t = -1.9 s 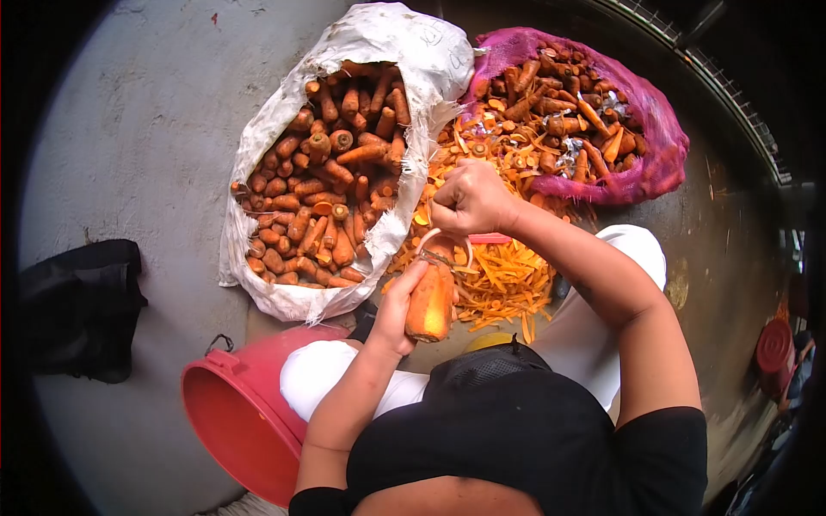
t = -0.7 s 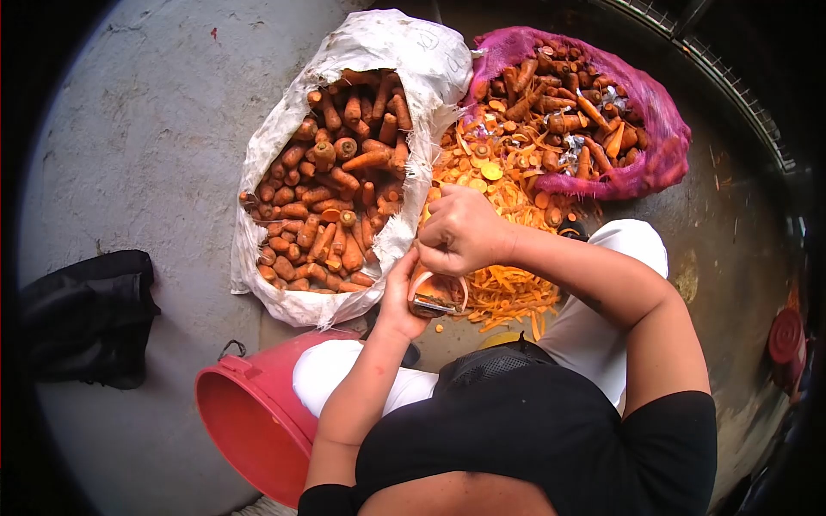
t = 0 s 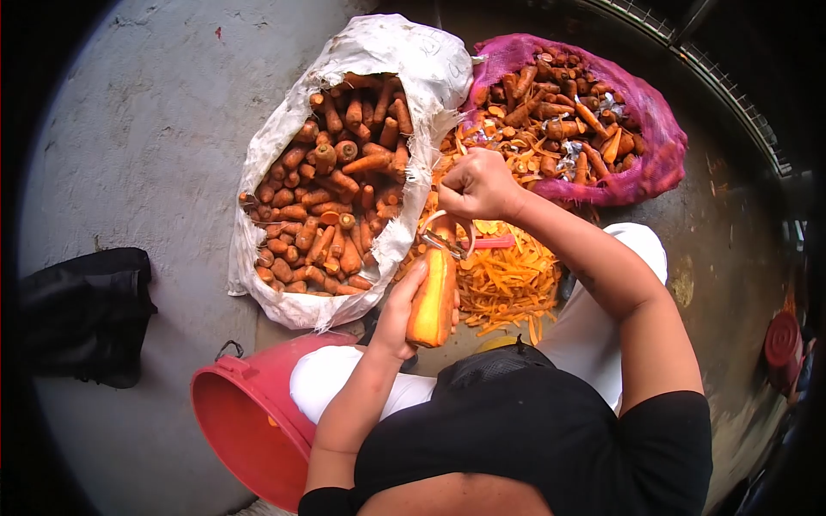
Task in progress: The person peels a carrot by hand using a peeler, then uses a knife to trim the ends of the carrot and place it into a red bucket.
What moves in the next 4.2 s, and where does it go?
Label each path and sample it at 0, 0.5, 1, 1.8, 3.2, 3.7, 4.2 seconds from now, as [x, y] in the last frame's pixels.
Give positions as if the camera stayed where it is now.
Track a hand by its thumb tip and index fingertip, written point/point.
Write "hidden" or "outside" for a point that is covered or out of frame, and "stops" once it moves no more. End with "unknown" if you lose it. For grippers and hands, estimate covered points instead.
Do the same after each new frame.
large carrot: [435, 289] [426, 272] [420, 260] [430, 288] [420, 254] [433, 280] [415, 262]
pale pink Y-shaped peeler: [450, 221] [465, 158] [437, 269] [443, 216] [437, 272] [454, 186] [443, 213]
left hand: [420, 265]/[448, 266] [418, 269]/[437, 256] [406, 242]/[432, 242] [416, 262]/[441, 262] [406, 243]/[434, 246] [412, 265]/[443, 270] [396, 248]/[429, 252]
right hand: [443, 189]/[457, 195] [468, 136]/[468, 150] [427, 235]/[452, 235] [438, 184]/[452, 195] [423, 242]/[449, 239] [449, 153]/[460, 171] [435, 186]/[446, 200]

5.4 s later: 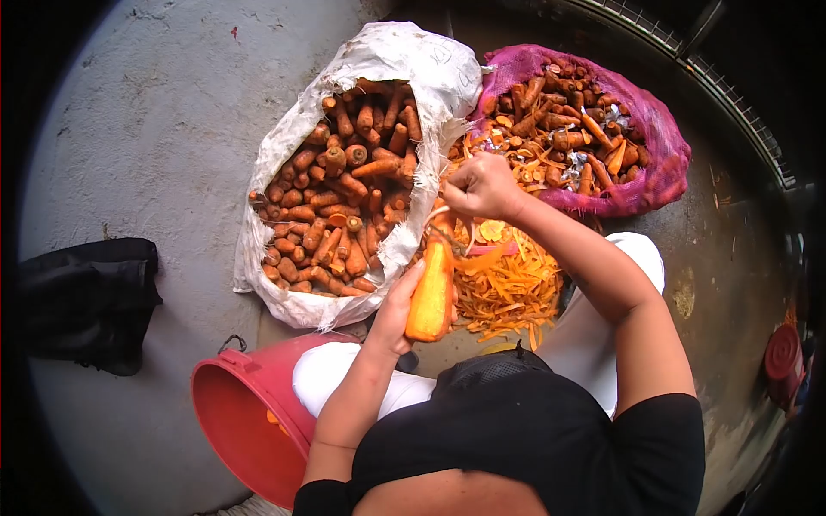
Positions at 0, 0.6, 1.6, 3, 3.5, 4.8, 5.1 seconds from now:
large carrot: [434, 281] [420, 261] [445, 281] [436, 277] [416, 258] stops
pale pink Y-shaped peeler: [453, 213] [451, 217] [459, 209] [453, 203] [446, 210] [449, 192] [435, 269]
left hand: [415, 261]/[446, 268] [401, 247]/[429, 251] [428, 264]/[455, 272] [416, 259]/[447, 264] [396, 243]/[425, 245] [393, 248]/[426, 251] [406, 243]/[432, 242]
right hand: [452, 185]/[468, 193] [446, 185]/[464, 198] [456, 180]/[466, 190] [452, 173]/[465, 186] [442, 179]/[453, 198] [449, 168]/[457, 187] [426, 241]/[447, 240]

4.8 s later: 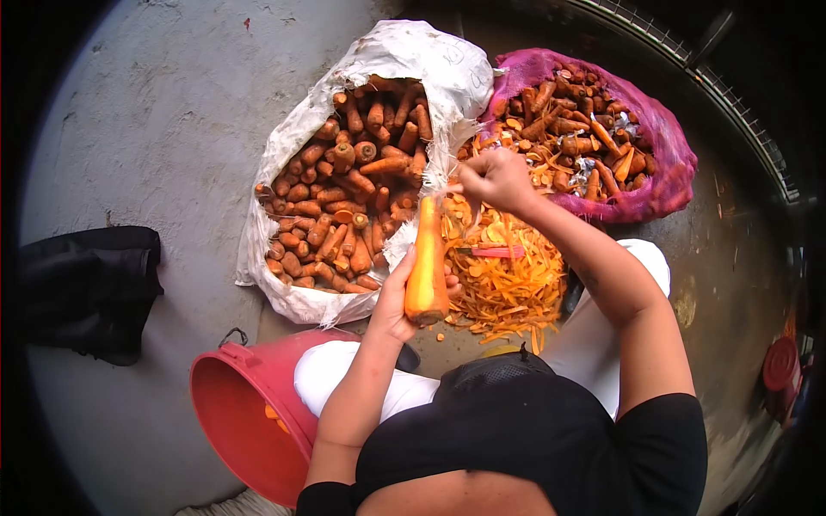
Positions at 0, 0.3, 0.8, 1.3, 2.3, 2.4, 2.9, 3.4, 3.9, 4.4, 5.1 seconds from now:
large carrot: [427, 263] [430, 261] [438, 268] [425, 255] [445, 270] [432, 263] [441, 276] [445, 269] [425, 255] [433, 259] [425, 254]
pale pink Y-shaped peeler: [462, 192] [447, 268] [450, 264] [468, 167] [495, 153] [485, 152] [451, 270] [465, 192] [451, 241] [451, 278] [469, 166]
left hand: [404, 246]/[437, 250] [417, 242]/[443, 241] [423, 244]/[452, 251] [405, 243]/[434, 245] [421, 257]/[458, 266] [412, 253]/[450, 262] [422, 241]/[451, 245] [427, 256]/[454, 263] [403, 239]/[436, 241] [420, 241]/[451, 242] [402, 240]/[437, 240]
right hand: [463, 168]/[470, 188] [439, 239]/[460, 240] [439, 231]/[458, 234] [471, 146]/[470, 166] [500, 133]/[504, 150] [496, 135]/[496, 151] [441, 240]/[465, 240] [461, 167]/[477, 183] [446, 206]/[463, 219] [440, 248]/[465, 248] [469, 144]/[471, 163]

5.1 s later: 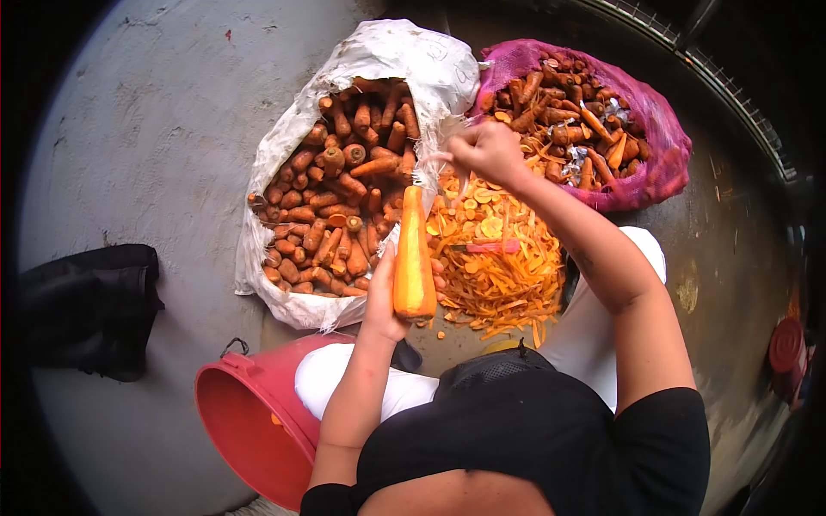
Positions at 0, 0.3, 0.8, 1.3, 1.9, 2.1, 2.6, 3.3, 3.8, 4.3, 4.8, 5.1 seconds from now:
large carrot: [413, 255] [417, 259] [435, 270] [423, 258] [431, 269] [427, 264] [440, 271] [431, 257] [425, 259] [438, 264] [428, 257] [437, 274]
pale pink Y-shaped peeler: [453, 164] [434, 276] [473, 151] [444, 269] [488, 126] [446, 242] [495, 140] [454, 236] [453, 175] [458, 200] [445, 205] [452, 280]
left hand: [389, 243]/[425, 241] [403, 238]/[430, 239] [409, 257]/[447, 260] [400, 245]/[434, 246] [407, 254]/[448, 258] [402, 248]/[438, 251] [418, 257]/[455, 262] [410, 244]/[441, 249] [399, 249]/[441, 246] [419, 252]/[453, 251] [408, 251]/[443, 249] [420, 251]/[452, 257]
right hand: [451, 142]/[455, 160] [422, 244]/[448, 243] [470, 127]/[489, 144] [430, 238]/[450, 239] [498, 109]/[501, 125] [437, 207]/[448, 216] [498, 119]/[511, 135] [447, 206]/[458, 212] [457, 155]/[459, 174] [454, 176]/[463, 186] [443, 180]/[459, 195] [439, 244]/[462, 246]

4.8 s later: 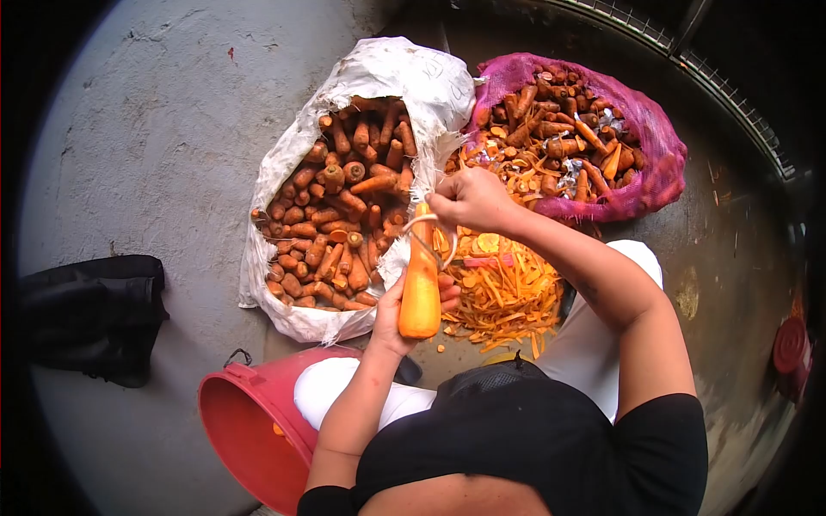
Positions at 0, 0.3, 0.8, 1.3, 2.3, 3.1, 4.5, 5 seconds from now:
large carrot: [421, 272] [430, 288] [417, 277] [436, 285] [430, 279] [426, 281] [429, 288] [435, 296]
pale pink Y-shaped peeler: [435, 223] [442, 294] [448, 215] [466, 178] [442, 214] [440, 293] [442, 299] [490, 159]
left hand: [402, 267]/[435, 265] [413, 267]/[444, 272] [396, 269]/[434, 267] [414, 275]/[451, 277] [409, 264]/[443, 266] [406, 269]/[440, 277] [409, 268]/[445, 278] [412, 285]/[451, 293]
right hand: [433, 199]/[449, 213] [429, 260]/[451, 261] [444, 184]/[457, 203] [468, 154]/[484, 174] [442, 187]/[447, 197] [432, 263]/[454, 265] [434, 268]/[459, 269] [494, 142]/[499, 158]

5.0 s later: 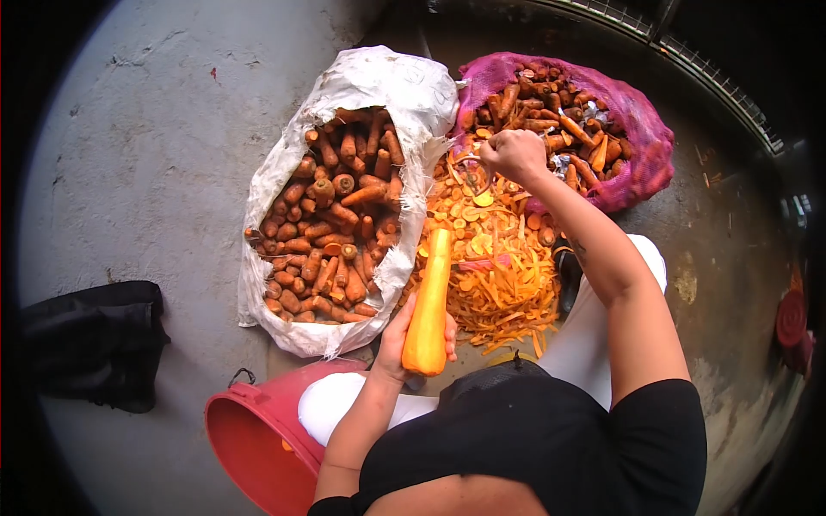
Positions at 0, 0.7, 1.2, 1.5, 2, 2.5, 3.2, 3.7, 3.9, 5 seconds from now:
large carrot: [431, 303] [430, 300] [423, 297] [423, 297] [441, 305] [418, 297] [420, 306] [399, 292] [397, 286] [405, 287]
pale pink Y-shaped peeler: [476, 161] [440, 307] [467, 172] [436, 316] [471, 179] [433, 316] [505, 164] [479, 217] [505, 223] [505, 223]
knife with red handle: [476, 264] [476, 264] [476, 264] [476, 264] [476, 264] [476, 264] [476, 264] [476, 264] [460, 263] [475, 280]
left hand: [407, 293]/[447, 299] [407, 278]/[441, 283] [398, 292]/[436, 291] [401, 289]/[433, 290] [418, 301]/[448, 297] [397, 289]/[431, 290] [399, 298]/[435, 301] [378, 284]/[415, 277] [381, 280]/[401, 275] [420, 279]/[411, 273]
right hand: [479, 144]/[485, 160] [433, 274]/[454, 276] [476, 154]/[480, 171] [426, 287]/[448, 286] [473, 160]/[491, 175] [424, 283]/[450, 286] [516, 149]/[527, 166] [478, 242]/[484, 227] [477, 267]/[480, 253] [477, 283]/[487, 271]

